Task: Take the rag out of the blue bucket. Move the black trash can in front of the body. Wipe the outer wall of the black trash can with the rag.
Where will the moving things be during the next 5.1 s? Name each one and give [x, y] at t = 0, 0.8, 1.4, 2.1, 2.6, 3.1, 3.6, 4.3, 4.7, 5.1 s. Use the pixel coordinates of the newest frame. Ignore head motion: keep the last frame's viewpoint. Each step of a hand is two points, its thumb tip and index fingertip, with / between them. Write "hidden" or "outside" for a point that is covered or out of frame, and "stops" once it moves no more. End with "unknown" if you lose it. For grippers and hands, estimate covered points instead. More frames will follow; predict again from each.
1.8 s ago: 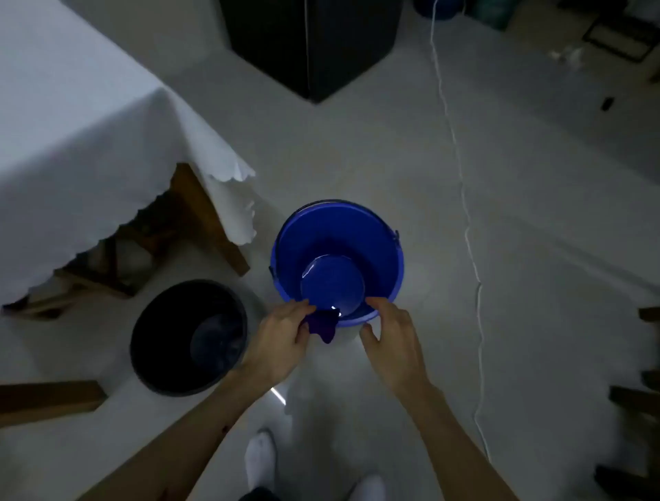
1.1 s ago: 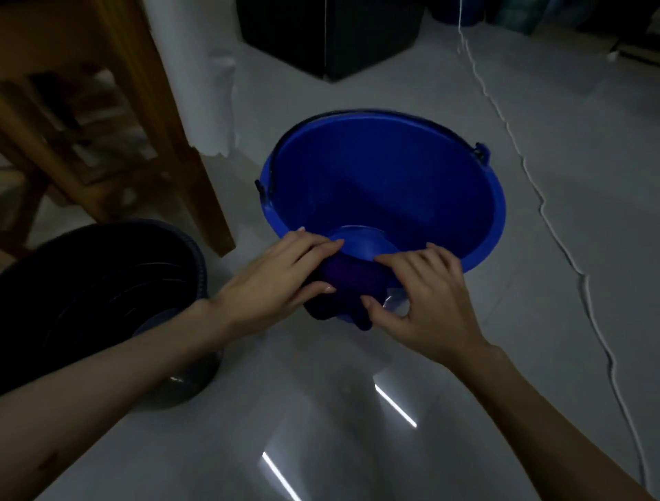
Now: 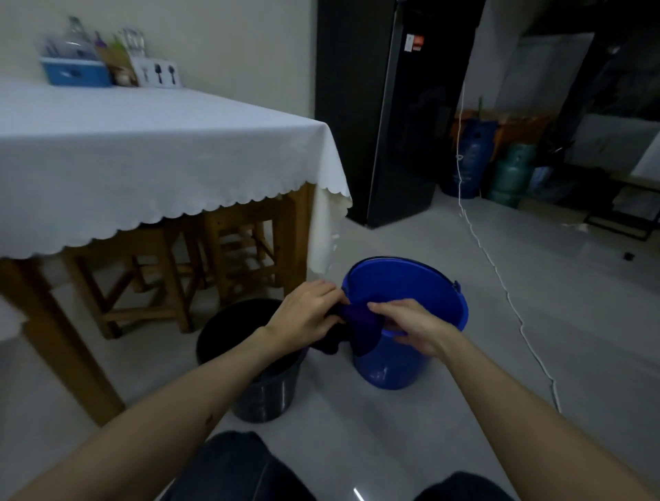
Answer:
purple rag: [354, 326] [313, 338] [319, 329] [300, 320] [276, 326] [264, 352] [278, 366] [260, 346] [266, 390] [290, 325]
black trash can: [253, 356] [256, 354] [257, 360] [261, 366] [261, 367] [256, 369] [262, 364] [254, 386] [256, 382] [263, 383]
left hand: [342, 317]/[345, 306] [259, 372]/[257, 362] [254, 339]/[250, 346] [255, 313]/[261, 299] [250, 305]/[263, 299] [246, 310]/[256, 300] [232, 310]/[239, 313] [244, 317]/[250, 316] [246, 315]/[252, 316] [233, 317]/[238, 327]
right hand: [368, 307]/[369, 319] [317, 308]/[319, 311] [331, 298]/[334, 296] [301, 321]/[301, 314] [272, 337]/[276, 315] [260, 369]/[259, 347] [280, 376]/[274, 365] [262, 358]/[260, 342] [267, 400]/[261, 390] [293, 329]/[291, 318]

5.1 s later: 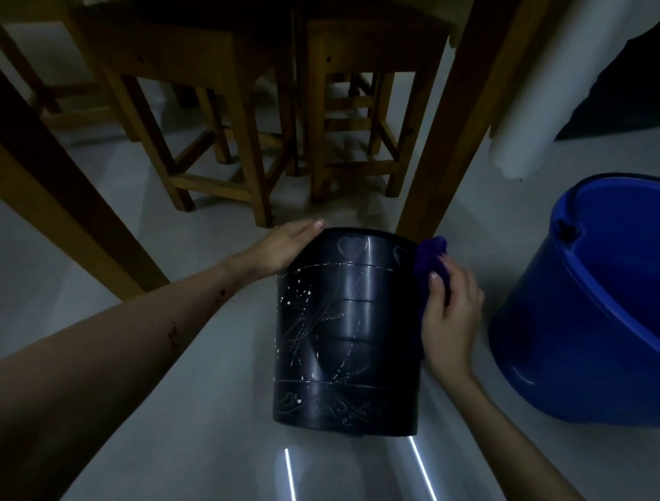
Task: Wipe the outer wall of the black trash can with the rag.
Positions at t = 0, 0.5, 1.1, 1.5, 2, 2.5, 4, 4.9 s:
purple rag: [429, 267] [377, 284] [439, 298] [412, 246] [364, 395] [411, 266] [404, 266] [397, 284]
black trash can: [349, 331] [352, 309] [360, 309] [360, 308] [348, 311] [346, 309] [355, 324] [363, 331]
left hand: [324, 221]/[330, 241] [358, 198]/[356, 217] [369, 198]/[363, 221] [380, 200]/[388, 214] [371, 204]/[376, 214] [367, 204]/[374, 210] [374, 215]/[380, 224] [390, 223]/[390, 234]
right hand: [435, 277]/[435, 254] [379, 303]/[373, 281] [444, 319]/[443, 299] [413, 265]/[412, 243] [362, 412]/[354, 393] [418, 280]/[412, 256] [411, 285]/[406, 257] [409, 300]/[395, 279]

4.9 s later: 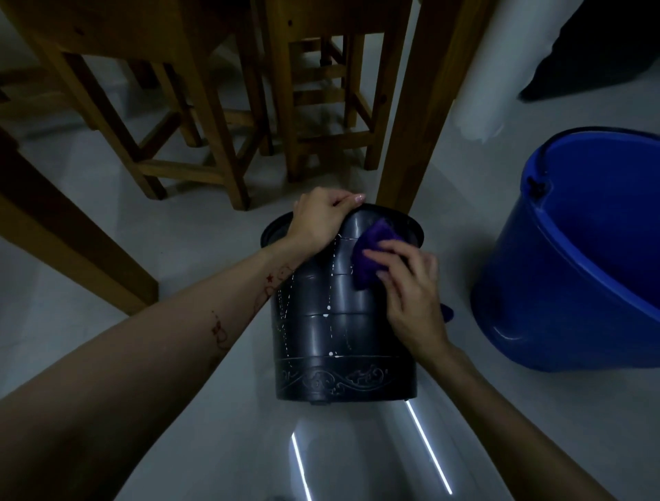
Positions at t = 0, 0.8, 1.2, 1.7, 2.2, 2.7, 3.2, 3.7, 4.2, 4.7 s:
purple rag: [373, 254] [400, 226] [339, 298] [409, 264] [397, 281] [361, 348] [397, 228] [366, 331] [427, 222] [377, 305]
black trash can: [343, 304] [354, 299] [327, 304] [328, 305] [332, 301] [334, 301] [345, 299] [352, 301] [355, 266] [354, 263]
left hand: [363, 193]/[364, 205] [325, 200]/[329, 215] [333, 194]/[336, 207] [340, 196]/[342, 208] [341, 195]/[338, 209] [335, 195]/[332, 210] [317, 200]/[322, 217] [344, 195]/[346, 215] [378, 176]/[380, 186] [374, 165]/[381, 177]
right hand: [386, 269]/[371, 250] [409, 241]/[404, 218] [349, 317]/[335, 302] [412, 272]/[406, 250] [402, 299]/[396, 274] [365, 369]/[348, 347] [403, 240]/[397, 219] [373, 344]/[353, 336] [429, 245]/[428, 217] [359, 346]/[349, 333]

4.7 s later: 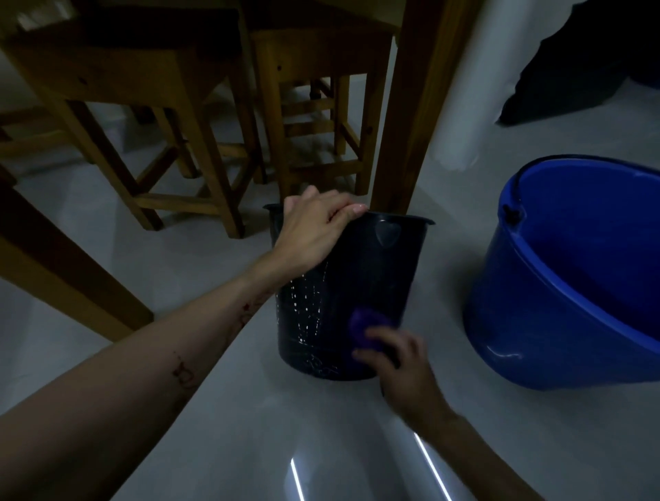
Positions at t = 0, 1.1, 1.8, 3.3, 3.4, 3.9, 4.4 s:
purple rag: [369, 331] [360, 288] [366, 262] [400, 322] [430, 271] [359, 335] [430, 258]
black trash can: [344, 291] [355, 292] [351, 293] [349, 301] [352, 303] [352, 302] [357, 291]
left hand: [359, 200]/[366, 210] [336, 214]/[365, 193] [327, 207]/[362, 196] [336, 207]/[353, 206] [343, 207]/[360, 207] [347, 205]/[364, 205] [343, 204]/[352, 205]
right hand: [353, 373]/[343, 359] [361, 308]/[345, 293] [364, 281]/[357, 257] [392, 344]/[397, 325] [427, 288]/[429, 269] [353, 346]/[342, 336] [429, 273]/[429, 257]

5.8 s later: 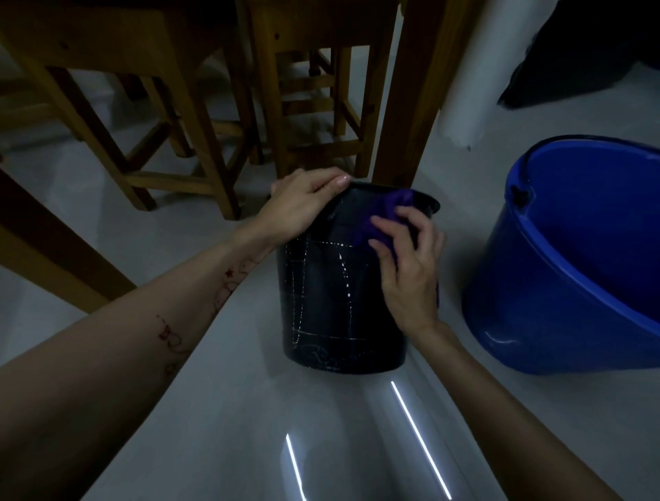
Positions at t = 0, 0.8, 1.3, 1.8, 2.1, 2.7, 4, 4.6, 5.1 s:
purple rag: [384, 219] [401, 236] [373, 325] [354, 302] [402, 299] [359, 349] [377, 231] [414, 233] [367, 350]
black trash can: [351, 277] [337, 306] [333, 292] [340, 291] [346, 287] [338, 286] [354, 275] [359, 281] [363, 274]
left hand: [345, 169]/[359, 181] [341, 198]/[337, 218] [332, 188]/[337, 204] [348, 180]/[353, 196] [351, 182]/[358, 195] [359, 182]/[360, 185] [349, 173]/[352, 198] [375, 176]/[377, 199] [340, 169]/[343, 190]
right hand: [378, 236]/[381, 215] [400, 253]/[401, 238] [372, 346]/[366, 330] [338, 320]/[340, 292] [395, 318]/[392, 295] [336, 395]/[339, 368] [367, 249]/[371, 226] [410, 251]/[416, 231] [368, 368]/[357, 347]

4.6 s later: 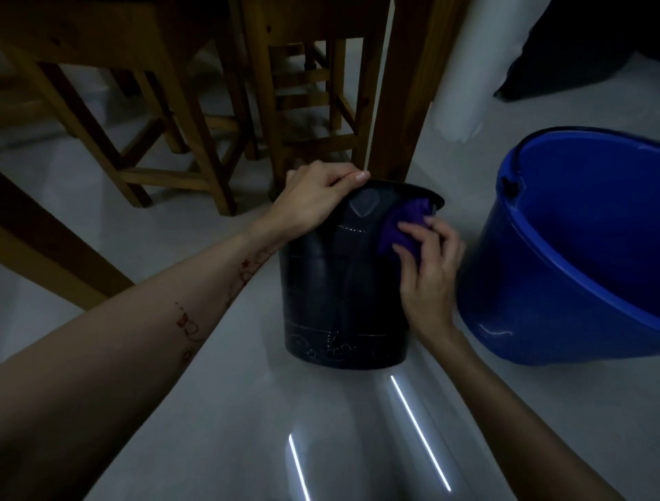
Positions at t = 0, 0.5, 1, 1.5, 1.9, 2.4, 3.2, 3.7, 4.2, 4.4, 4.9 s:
purple rag: [404, 225] [360, 342] [385, 212] [392, 288] [359, 243] [404, 272] [380, 327] [366, 339] [357, 340] [381, 328] [393, 219]
left hand: [365, 169]/[368, 192] [331, 162]/[334, 183] [335, 170]/[342, 194] [339, 167]/[350, 189] [350, 165]/[361, 184] [339, 174]/[334, 199] [370, 171]/[370, 194] [366, 169]/[368, 191] [373, 172]/[375, 189] [323, 159]/[334, 179] [330, 175]/[335, 199]
right hand: [401, 243]/[406, 223] [361, 360]/[350, 339] [379, 226]/[388, 204] [392, 305]/[388, 288] [356, 259]/[352, 242] [407, 286]/[406, 269] [383, 342]/[373, 331] [358, 349]/[345, 333] [350, 350]/[337, 343] [384, 344]/[369, 332] [384, 232]/[389, 213]

